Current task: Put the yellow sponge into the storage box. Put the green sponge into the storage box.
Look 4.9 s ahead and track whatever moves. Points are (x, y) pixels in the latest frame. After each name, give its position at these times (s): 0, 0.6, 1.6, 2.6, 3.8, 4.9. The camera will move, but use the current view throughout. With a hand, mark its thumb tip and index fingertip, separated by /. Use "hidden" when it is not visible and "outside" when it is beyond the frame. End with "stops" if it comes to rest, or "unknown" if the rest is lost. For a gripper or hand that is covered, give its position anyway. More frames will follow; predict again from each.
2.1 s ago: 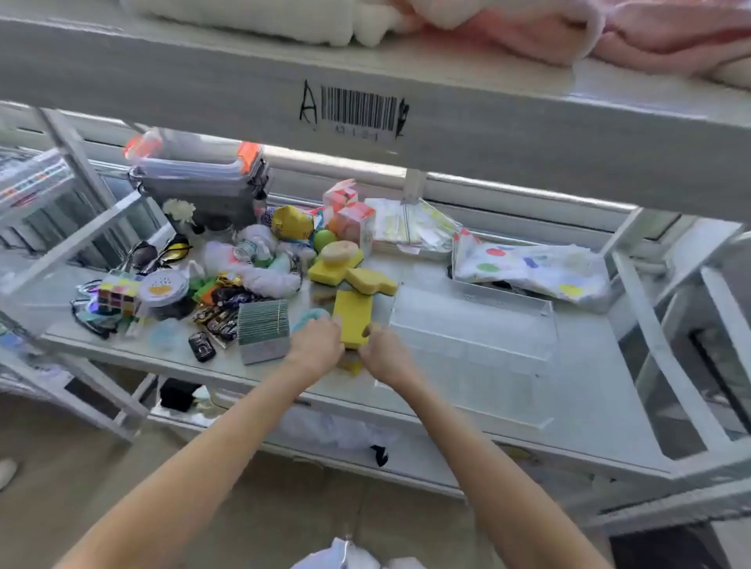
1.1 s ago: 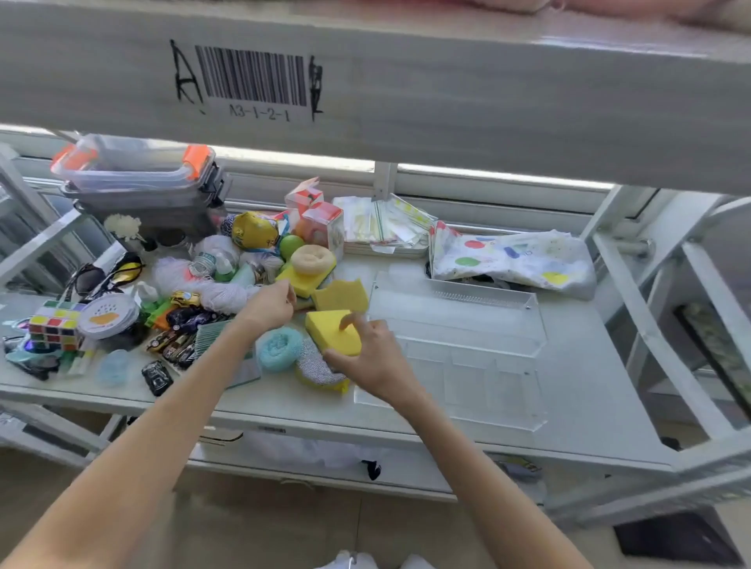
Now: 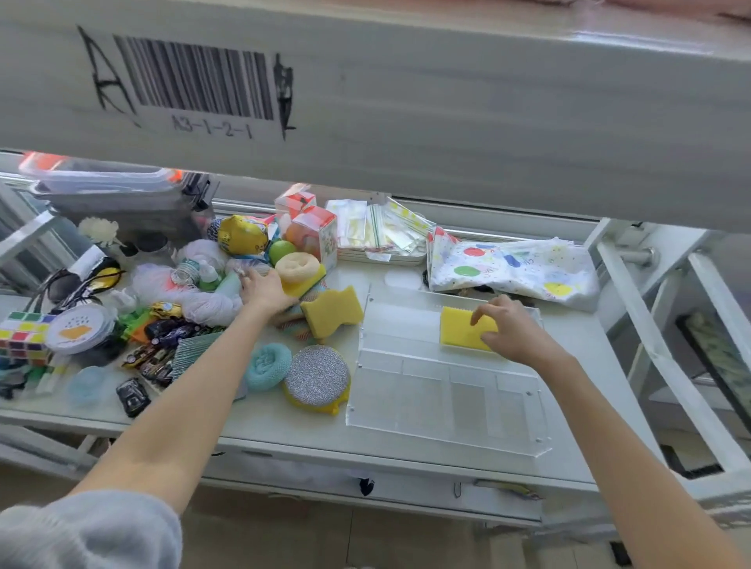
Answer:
yellow rectangular sponge: (302, 283) (295, 300) (268, 324) (327, 286) (407, 318) (407, 318)
wavy green and yellow sponge: (332, 311) (332, 311) (339, 306) (385, 359) (380, 366) (382, 376)
beige round scrubber: (297, 266) (290, 278) (267, 302) stops
round silver and yellow sponge: (317, 377) (317, 377) (317, 377) (317, 377) (317, 377) (312, 396)
left hand: (301, 299)/(270, 280) (289, 314)/(270, 287) (247, 323)/(263, 317) (316, 296)/(317, 271) (338, 319)/(344, 299) (271, 381)/(286, 344)
right hand: (487, 332)/(472, 323) (343, 316)/(334, 298) (336, 337)/(320, 315) (402, 357)/(386, 334) (397, 351)/(381, 338) (313, 398)/(312, 360)

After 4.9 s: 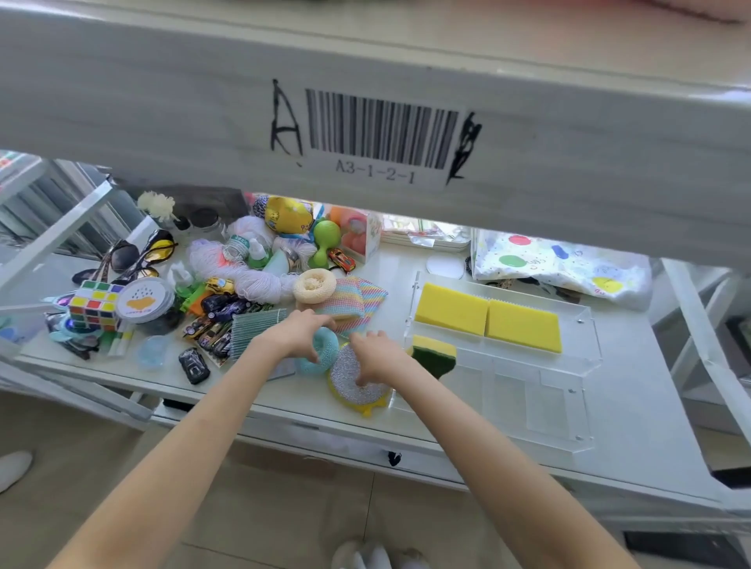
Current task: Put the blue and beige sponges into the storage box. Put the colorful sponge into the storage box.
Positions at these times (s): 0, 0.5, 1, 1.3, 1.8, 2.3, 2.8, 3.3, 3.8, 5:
blue round scrubber: (318, 351) (311, 348) (478, 391) (485, 393) (473, 383) stops
beige round scrubber: (315, 285) (315, 285) (315, 285) (315, 285) (315, 285) (322, 284) (378, 287) (541, 401) (524, 397) (524, 397)
round silver and yellow sponge: (358, 378) (359, 365) (581, 396) (617, 412) (577, 407) (557, 402) (569, 407) stops
rainbow striped sponge: (338, 303) (338, 303) (338, 303) (338, 303) (338, 303) (338, 303) (338, 303) (338, 303) (338, 303) (323, 308)
rainbow striped sponge: (365, 304) (365, 304) (365, 304) (365, 304) (365, 304) (365, 304) (365, 304) (365, 304) (365, 304) (350, 333)
left hand: (318, 361)/(332, 326) (308, 344)/(318, 330) (474, 377)/(498, 373) (470, 371)/(495, 369) (446, 334)/(462, 323) (332, 301)/(318, 273) (388, 294)/(381, 271) (529, 381)/(553, 381) (445, 322)/(459, 316) (286, 316)/(306, 303)
right hand: (359, 380)/(357, 344) (354, 349)/(361, 318) (591, 384)/(601, 357) (626, 401)/(641, 378) (593, 400)/(608, 383) (573, 404)/(568, 384) (582, 392)/(594, 378) (604, 395)/(612, 387) (518, 324)/(521, 319) (349, 303)/(363, 300)

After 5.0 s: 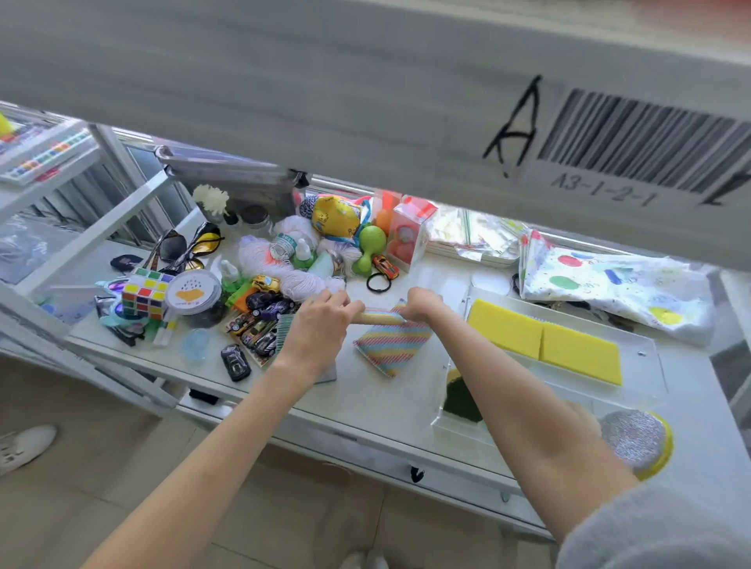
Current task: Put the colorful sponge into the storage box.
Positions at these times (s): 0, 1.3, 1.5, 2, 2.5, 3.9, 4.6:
yellow rectangular sponge: (581, 353) (581, 353) (581, 353) (581, 353) (581, 353) (581, 353) (625, 364)
yellow rectangular sponge: (506, 328) (506, 328) (506, 328) (506, 328) (506, 328) (544, 338) (573, 355)
rainbow striped sponge: (378, 317) (533, 332) (537, 332) (610, 350) (608, 352) (616, 348) (712, 390)
rainbow striped sponge: (394, 344) (687, 365) (694, 367) (692, 388) hidden hidden outside
left hand: (336, 321)/(357, 310) (516, 339)/(497, 300) (527, 341)/(497, 306) (582, 332)/(555, 328) (514, 334)/(525, 316) (502, 346)/(515, 310) (574, 375)/(571, 331)
right hand: (393, 312)/(408, 310) (605, 357)/(633, 339) (604, 355)/(634, 344) (652, 340)/(653, 349) (606, 382)/(597, 336) (599, 377)/(607, 323) (653, 355)/(666, 348)

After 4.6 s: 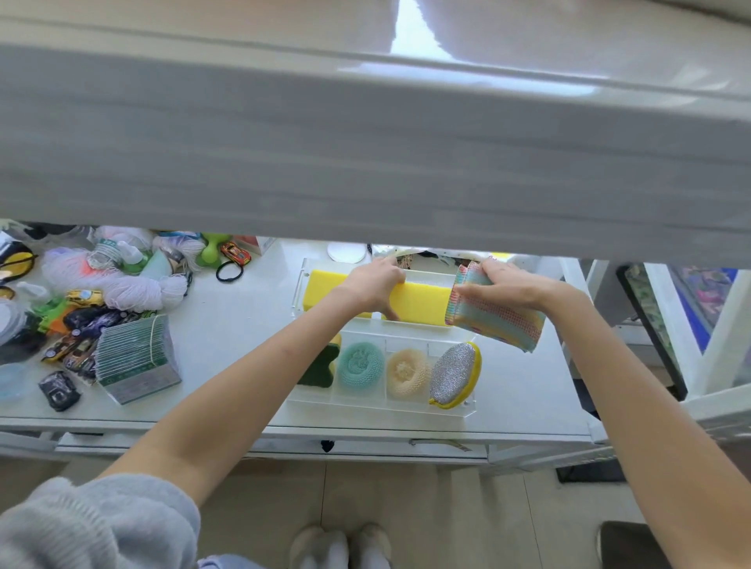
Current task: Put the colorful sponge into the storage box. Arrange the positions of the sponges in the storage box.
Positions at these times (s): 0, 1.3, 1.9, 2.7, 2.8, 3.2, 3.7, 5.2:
yellow rectangular sponge: (418, 304) (336, 288) (336, 288) (328, 289) stops
wavy green and yellow sponge: (320, 364) (320, 364) (320, 364) (313, 351) (314, 350) (312, 350) (308, 358) (306, 363)
rainbow striped sponge: (495, 310) (413, 301) (407, 300) (415, 305) stops
left hand: (401, 322)/(399, 282) (317, 302)/(332, 262) (315, 300)/(330, 271) (312, 335)/(326, 324) (309, 330)/(323, 322) (309, 329)/(314, 325) (304, 338)/(310, 332) (302, 342)/(310, 333)
right hand: (453, 289)/(476, 280) (409, 290)/(404, 273) (401, 299)/(403, 290) (359, 376)/(355, 346) (363, 376)/(356, 350) (369, 370)/(356, 355) (406, 394)/(396, 364) (447, 376)/(444, 355)

